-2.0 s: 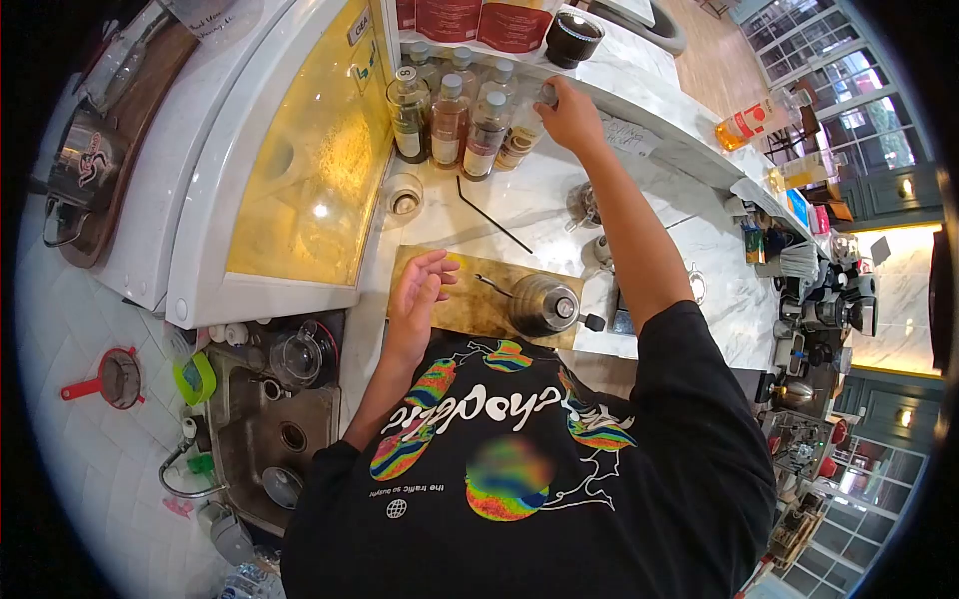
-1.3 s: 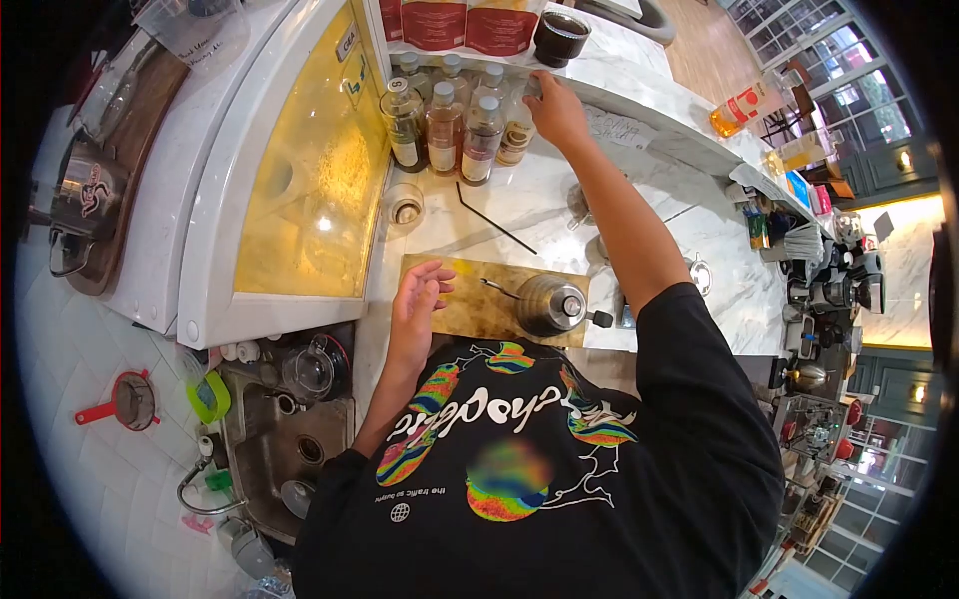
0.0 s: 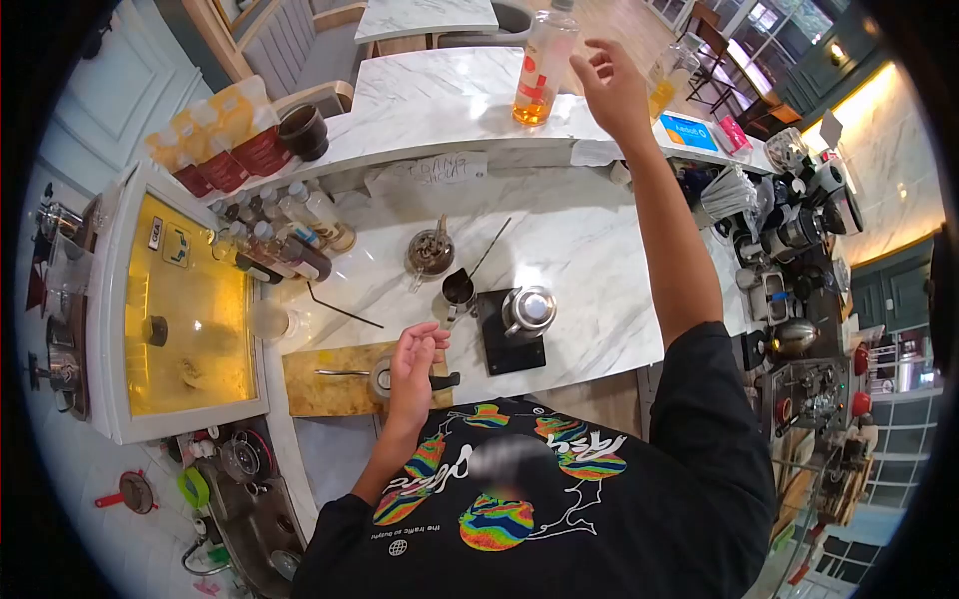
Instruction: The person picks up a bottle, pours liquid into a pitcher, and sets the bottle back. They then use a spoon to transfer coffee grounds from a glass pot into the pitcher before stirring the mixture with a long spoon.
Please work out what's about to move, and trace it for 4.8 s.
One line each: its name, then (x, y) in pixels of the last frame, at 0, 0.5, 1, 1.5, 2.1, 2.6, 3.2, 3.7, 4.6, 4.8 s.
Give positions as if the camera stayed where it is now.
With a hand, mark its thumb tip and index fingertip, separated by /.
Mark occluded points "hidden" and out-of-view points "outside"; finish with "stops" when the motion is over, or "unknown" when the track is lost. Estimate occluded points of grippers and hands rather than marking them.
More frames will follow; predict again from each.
orange syrup bottle with red label: (542, 66) (541, 65) (552, 81) (497, 200) (387, 329) (328, 279) (342, 247) (330, 245) (320, 240) (320, 241)
left hand: (428, 335)/(435, 323) (462, 318)/(468, 309) (459, 326)/(465, 316) (442, 350)/(444, 329) (330, 379)/(346, 348) (294, 382)/(296, 354) (268, 389)/(276, 370) (262, 384)/(271, 369) stops
right hand: (571, 57)/(586, 42) (555, 18)/outside (576, 48)/(584, 22) (560, 141)/(565, 91) (378, 325)/(377, 292) (282, 269)/(291, 240) (308, 229)/(325, 209) (294, 225)/(317, 205) (288, 230)/(302, 208) (291, 229)/(305, 204)

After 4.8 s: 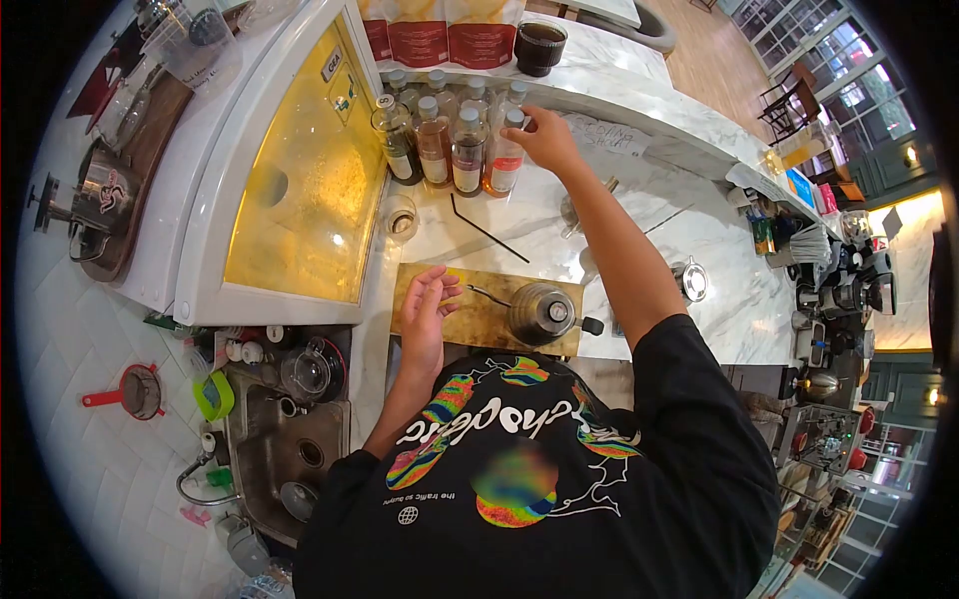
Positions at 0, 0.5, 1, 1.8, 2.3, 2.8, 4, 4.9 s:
small round steel lid: (692, 280) (692, 280) (692, 280) (697, 283) (721, 260) (685, 276) (690, 272) (695, 280)
glass teapot with coffee grounds: (572, 210) (572, 210) (572, 210) (572, 210) (572, 210) (572, 210) (581, 205) (657, 235)
left hand: (433, 279)/(443, 265) (463, 286)/(471, 274) (585, 316)/(587, 303) (674, 342)/(669, 330) (661, 316)/(654, 304) (651, 262)/(642, 255) (578, 214)/(573, 227) (651, 275)/(649, 287)
right hand: (504, 130)/(518, 112) (577, 161)/(582, 142) (729, 261)/(733, 247) (692, 301)/(698, 275) (714, 266)/(721, 244) (674, 283)/(683, 263) (676, 281)/(686, 261) (764, 249)/(779, 232)

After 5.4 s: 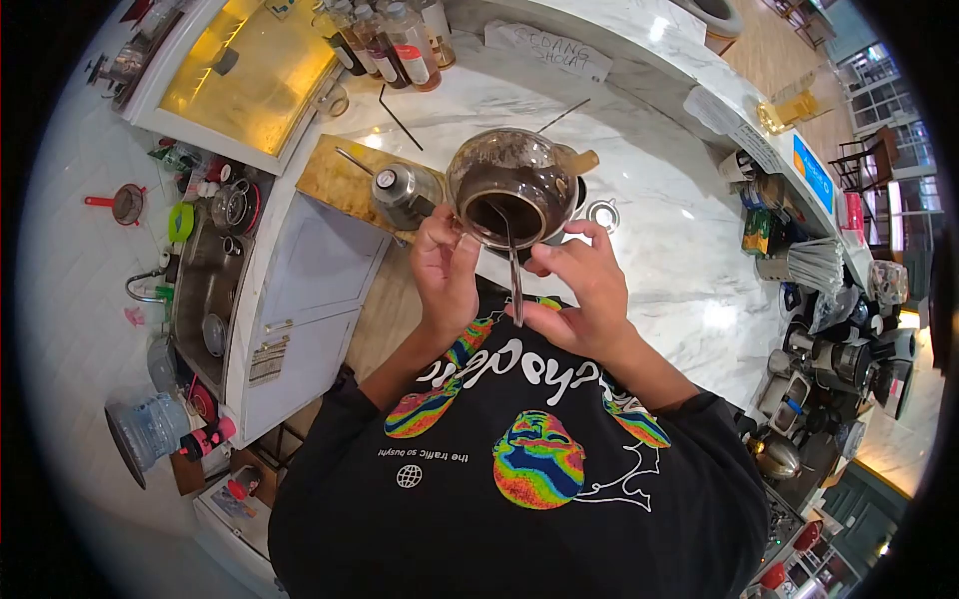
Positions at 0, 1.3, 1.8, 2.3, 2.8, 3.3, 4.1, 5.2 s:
glass teapot with coffee grounds: (511, 186) (448, 141) (426, 130) (433, 123) (428, 119) (442, 114) (477, 136) (474, 144)
metal spoon: (515, 273) (421, 185) (388, 166) (393, 160) (398, 154) (428, 152) (493, 169) (533, 199)
left hand: (471, 233)/(456, 241) (404, 184)/(389, 192) (382, 166)/(368, 176) (391, 162)/(375, 170) (387, 154)/(372, 157) (405, 151)/(387, 159) (439, 165)/(421, 173) (429, 169)/(418, 180)
right hand: (507, 305)/(532, 247) (411, 213)/(417, 188) (379, 190)/(385, 166) unknown

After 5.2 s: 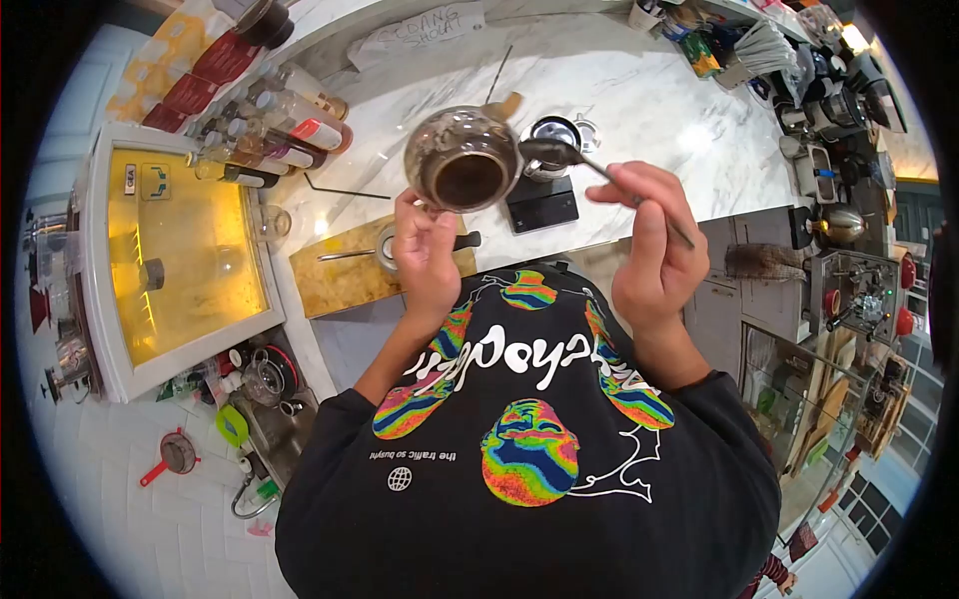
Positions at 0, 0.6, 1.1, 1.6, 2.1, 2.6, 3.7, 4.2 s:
glass teapot with coffee grounds: (463, 159) (462, 184) (468, 182) (474, 179) (492, 169) (474, 165) (507, 152) (532, 157)
metal spoon: (604, 175) (506, 240) (512, 237) (523, 236) (536, 207) (538, 193) (648, 149) (610, 182)
left hand: (443, 212)/(441, 228) (446, 243)/(435, 257) (460, 236)/(450, 250) (464, 229)/(457, 242) (477, 224)/(465, 242) (463, 215)/(453, 235) (503, 202)/(495, 224) (534, 209)/(520, 226)
right hand: (641, 198)/(619, 171) (517, 264)/(507, 240) (518, 262)/(509, 241) (533, 247)/(519, 234) (561, 200)/(530, 193) (573, 193)/(547, 184) (672, 166)/(657, 147) (628, 193)/(617, 183)

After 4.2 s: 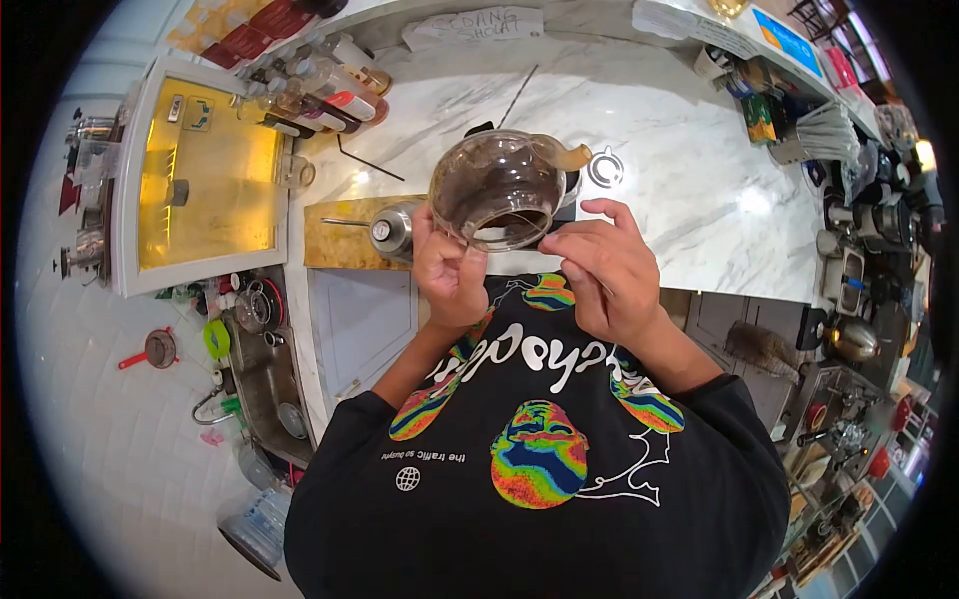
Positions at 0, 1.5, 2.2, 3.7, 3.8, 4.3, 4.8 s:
glass teapot with coffee grounds: (498, 189) (517, 170) (514, 171) (482, 153) (483, 153) (509, 175) (512, 176)
metal spoon: (547, 237) (563, 215) (557, 211) (599, 173) (611, 166) (563, 216) (560, 217)
left hand: (483, 240)/(467, 251) (504, 218)/(495, 233) (501, 223)/(489, 237) (478, 199)/(469, 218) (478, 201)/(469, 220) (498, 224)/(486, 235) (502, 225)/(488, 237)
right hand: (566, 251)/(550, 240) (576, 230)/(566, 218) (577, 224)/(564, 210) (608, 192)/(600, 178) (625, 189)/(618, 172) (576, 236)/(568, 219) (575, 233)/(565, 225)

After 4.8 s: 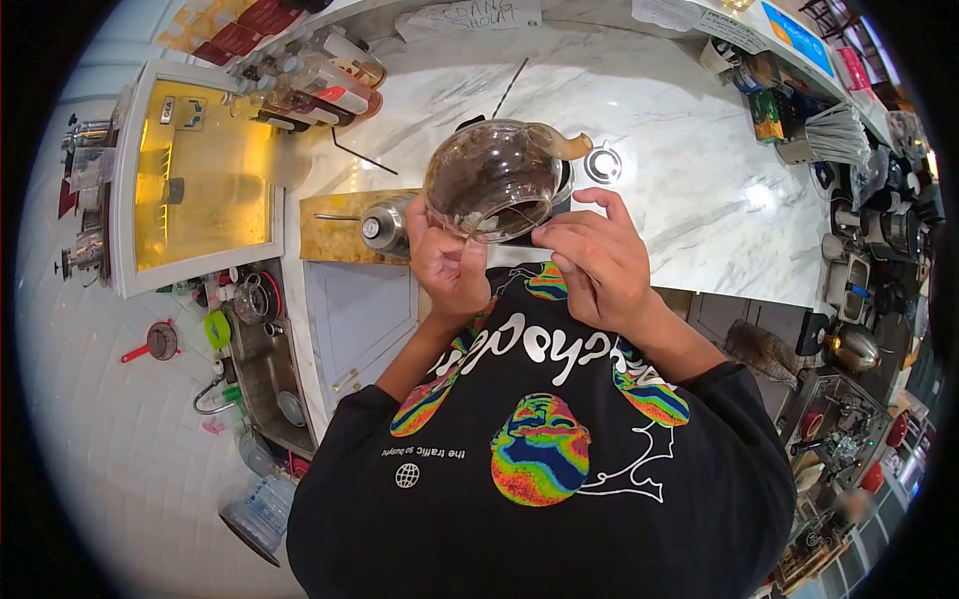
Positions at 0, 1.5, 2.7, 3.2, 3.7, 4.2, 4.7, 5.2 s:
glass teapot with coffee grounds: (493, 180) (496, 160) (475, 158) (489, 168) (498, 184) (498, 184) (500, 182) (504, 168)
metal spoon: (536, 228) (566, 181) (592, 172) (543, 220) (538, 228) (540, 227) (540, 227) (546, 190)
left hand: (481, 231)/(468, 242) (484, 212)/(473, 229) (470, 205)/(460, 226) (479, 220)/(467, 236) (481, 235)/(469, 247) (480, 234)/(470, 247) (478, 231)/(472, 246) (490, 216)/(477, 232)
right hand: (553, 244)/(541, 236) (602, 170)/(568, 167) (600, 189)/(589, 174) (557, 242)/(549, 229) (553, 249)/(543, 233) (552, 248)/(542, 231) (551, 242)/(540, 230) (576, 181)/(549, 178)

